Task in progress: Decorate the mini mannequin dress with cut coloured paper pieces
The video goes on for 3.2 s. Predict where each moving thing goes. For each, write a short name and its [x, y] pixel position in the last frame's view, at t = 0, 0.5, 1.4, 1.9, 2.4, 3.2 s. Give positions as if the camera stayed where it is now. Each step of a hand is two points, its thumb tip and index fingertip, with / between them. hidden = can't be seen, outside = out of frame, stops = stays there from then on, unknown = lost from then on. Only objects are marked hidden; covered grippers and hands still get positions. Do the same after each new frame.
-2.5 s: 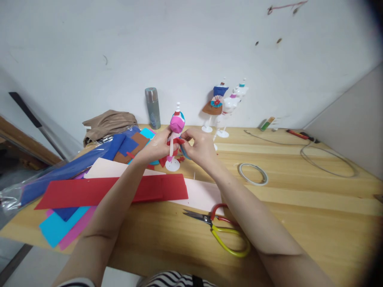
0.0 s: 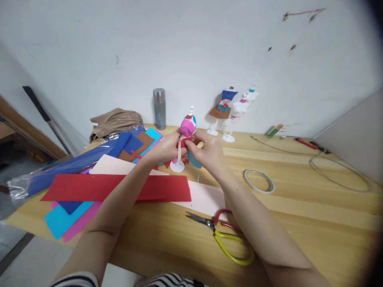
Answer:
left hand: [188, 149]/[187, 143] [176, 153]/[183, 146] [172, 150]/[173, 146] [185, 142]/[183, 144] [178, 138]/[180, 146] [180, 138]/[185, 141]

